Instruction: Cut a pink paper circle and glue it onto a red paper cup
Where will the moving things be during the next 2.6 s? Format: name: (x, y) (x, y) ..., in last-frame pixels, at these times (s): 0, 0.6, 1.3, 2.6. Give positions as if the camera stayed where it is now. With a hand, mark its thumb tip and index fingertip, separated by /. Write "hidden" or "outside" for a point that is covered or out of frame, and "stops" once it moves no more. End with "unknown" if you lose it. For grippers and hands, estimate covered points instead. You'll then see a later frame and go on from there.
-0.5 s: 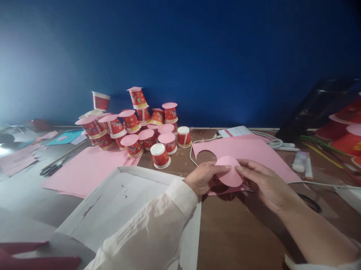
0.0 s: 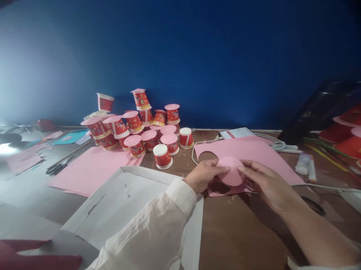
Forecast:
pink paper circle: (231, 171) (187, 159) (208, 161) (186, 153)
left hand: (235, 168)/(230, 168) (186, 162)/(186, 152) (203, 162)/(199, 151) (185, 137)/(184, 130)
right hand: (238, 167)/(232, 160) (239, 165)/(234, 163) (235, 165)/(229, 163) (246, 178)/(243, 171)

